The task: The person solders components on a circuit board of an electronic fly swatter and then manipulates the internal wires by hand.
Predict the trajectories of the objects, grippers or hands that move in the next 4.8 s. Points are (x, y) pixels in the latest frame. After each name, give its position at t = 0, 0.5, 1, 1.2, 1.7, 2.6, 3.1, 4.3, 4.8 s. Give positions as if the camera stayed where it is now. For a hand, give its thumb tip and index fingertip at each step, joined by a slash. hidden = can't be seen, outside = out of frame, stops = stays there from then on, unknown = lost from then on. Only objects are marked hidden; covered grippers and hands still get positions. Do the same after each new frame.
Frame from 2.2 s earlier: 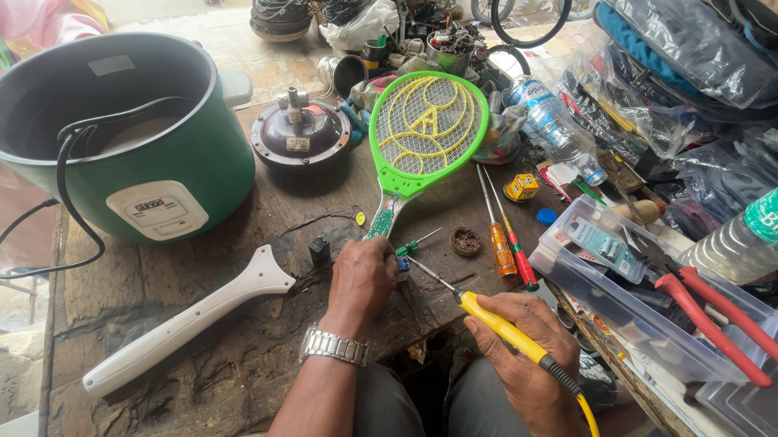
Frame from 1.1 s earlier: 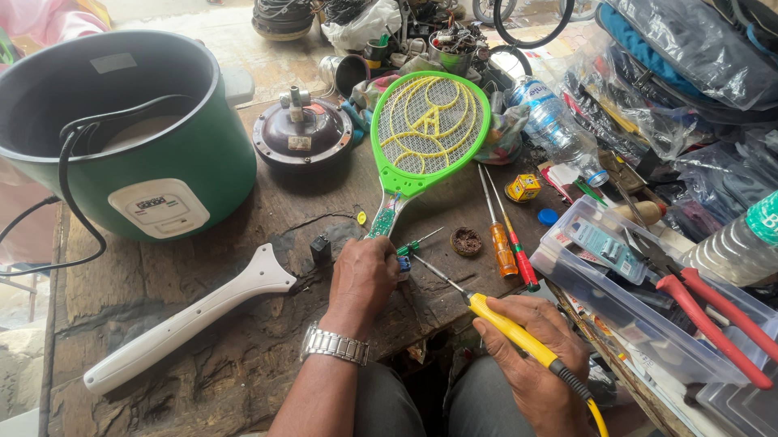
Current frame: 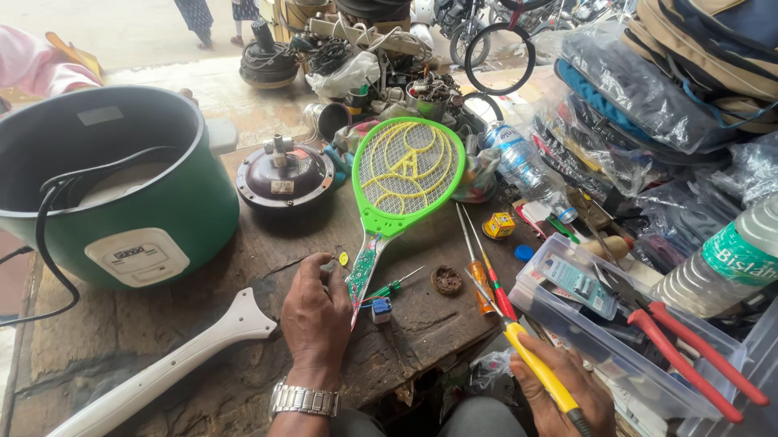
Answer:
yellow soldering iron: (531, 358) (504, 324) (434, 305) (428, 302) (438, 293) (439, 298) (439, 298) (439, 297) (486, 245)
left hand: (337, 270)/(327, 259) (340, 274)/(333, 267) (346, 274)/(341, 272) (345, 275)/(340, 273) (343, 275)/(340, 273) (363, 297)/(364, 278) (359, 292)/(360, 276) (261, 358)/(246, 349) (265, 362)/(248, 353)
right hand: (514, 367)/(525, 335) (491, 332)/(489, 298) (441, 322)/(427, 288) (436, 321)/(419, 286) (445, 315)/(424, 277) (375, 324)/(393, 281) (374, 322)/(393, 292) (429, 322)/(453, 295) (497, 259)/(494, 242)

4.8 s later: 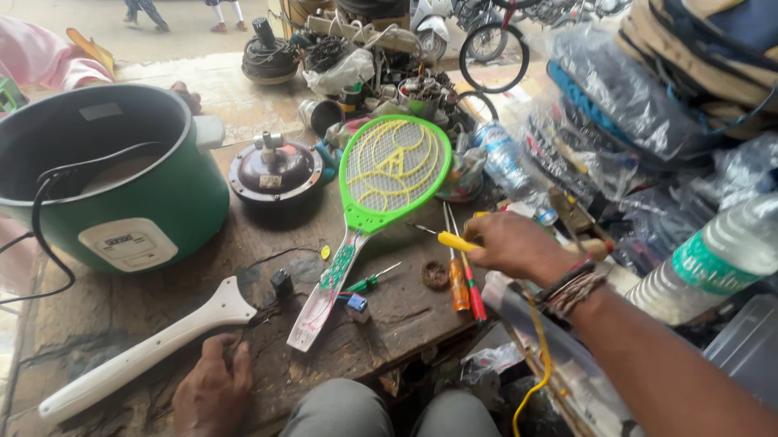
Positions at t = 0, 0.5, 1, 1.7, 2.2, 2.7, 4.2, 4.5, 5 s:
yellow soldering iron: (461, 243) (485, 241) (407, 295) (424, 270) (490, 229) (482, 224) (458, 217) stops
small blue and white battery: (357, 306) (357, 306) (357, 306) (357, 306) (357, 306) (357, 306) (353, 295) (329, 301) (310, 311)
left hand: (244, 349)/(229, 339) (248, 372)/(230, 361) (239, 384)/(227, 369) (253, 353)/(245, 343) (258, 354)/(249, 346) (255, 353)/(246, 344) (310, 339)/(273, 290) (310, 342)/(275, 297) (306, 335)/(293, 302)
right hand: (472, 257)/(472, 240) (502, 256)/(497, 236) (400, 323)/(409, 305) (432, 303)/(446, 289) (520, 240)/(518, 228) (512, 249)/(512, 213) (343, 308)/(359, 294) (321, 305)/(332, 304) (300, 318)/(325, 294)

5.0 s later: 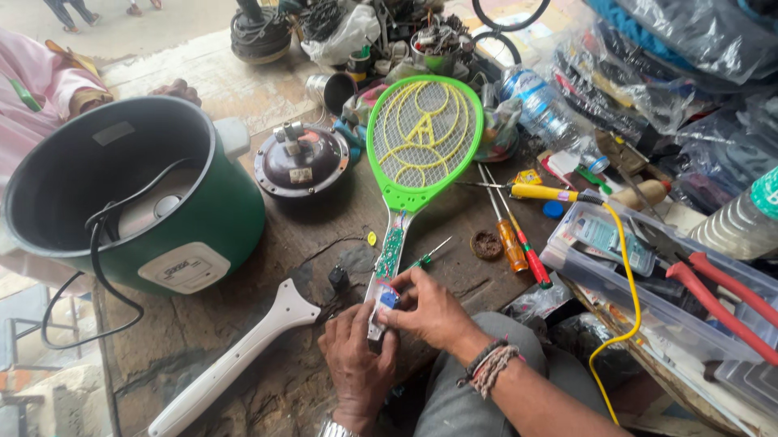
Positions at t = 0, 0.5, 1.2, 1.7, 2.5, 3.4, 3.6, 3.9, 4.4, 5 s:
small blue and white battery: (387, 301) (353, 294) (371, 288) (370, 290) (371, 298) (371, 289) (371, 296) (374, 293) (378, 292) (372, 294)
left hand: (390, 326)/(371, 297) (362, 307)/(348, 294) (377, 300)/(360, 295) (372, 299)/(362, 290) (362, 313)/(357, 297) (374, 297)/(359, 285) (373, 308)/(356, 293) (385, 304)/(362, 263) (385, 294)/(369, 289) (357, 313)/(354, 298)
right hand: (381, 311)/(396, 281) (391, 310)/(381, 298) (397, 305)/(391, 298) (399, 291)/(399, 284) (397, 290)/(397, 284) (398, 288)/(398, 281) (400, 287)/(400, 281) (399, 286)/(399, 279) (399, 285)/(399, 280) (396, 291)/(396, 283)

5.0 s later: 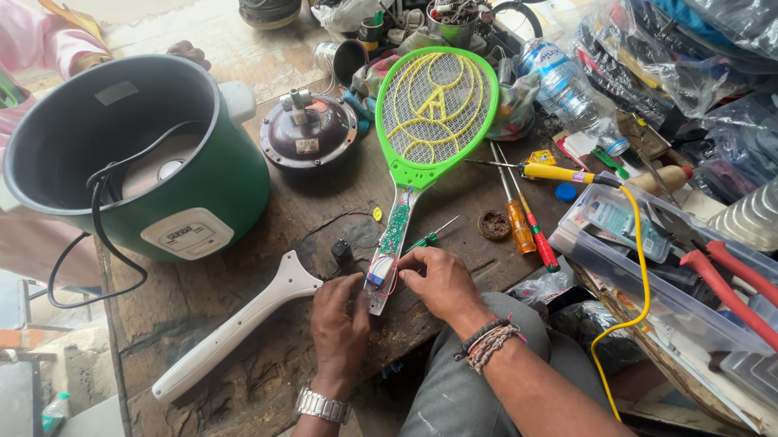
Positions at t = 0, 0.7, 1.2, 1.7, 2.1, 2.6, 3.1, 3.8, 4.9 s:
left hand: (362, 293)/(359, 278) (386, 267)/(359, 243) (376, 279)/(364, 234) (374, 283)/(372, 255) (377, 271)/(364, 251) (386, 274)/(355, 274) (388, 295)/(362, 270) (386, 284)/(371, 273) (359, 286)/(356, 276)

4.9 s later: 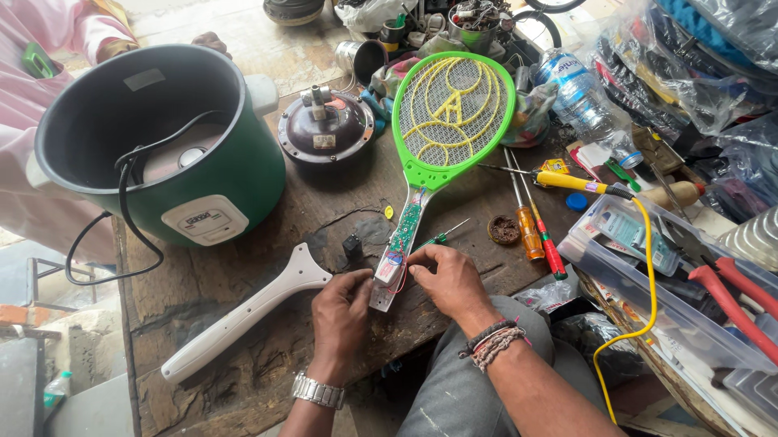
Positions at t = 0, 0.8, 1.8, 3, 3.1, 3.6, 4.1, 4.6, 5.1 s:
left hand: (370, 281)/(368, 271) (390, 284)/(380, 269) (391, 272)/(398, 272) (388, 274)/(389, 263) (389, 275)/(387, 261) (380, 274)/(386, 254) (371, 264)/(361, 258) (393, 273)/(378, 264) (398, 281)/(380, 268)

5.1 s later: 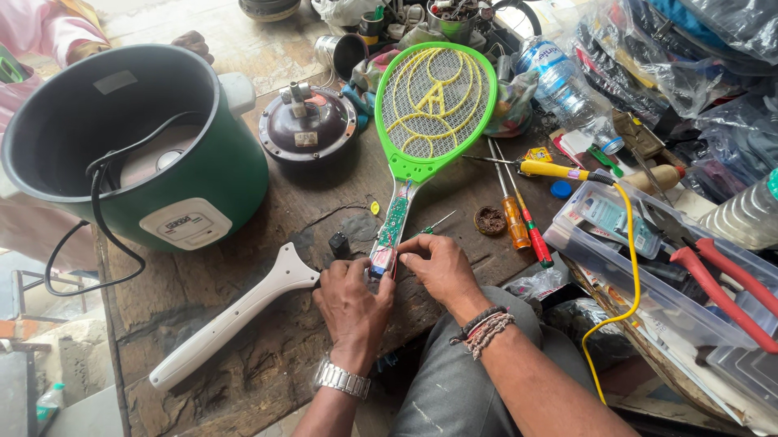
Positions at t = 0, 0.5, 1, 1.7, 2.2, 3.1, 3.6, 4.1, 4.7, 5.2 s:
left hand: (386, 277)/(368, 264) (389, 275)/(371, 267) (389, 298)/(350, 266) (383, 301)/(358, 278) (381, 302)/(367, 281) (378, 303)/(376, 276) (380, 304)/(368, 279) (381, 303)/(354, 276) stops
right hand: (401, 257)/(399, 252) (401, 266)/(399, 256) (401, 262)/(399, 249) (383, 275)/(377, 268) (385, 278)/(379, 264) (377, 271)/(378, 266) (394, 253)/(377, 234) (386, 273)/(372, 262) (379, 273)/(366, 266) (388, 271)/(366, 265)

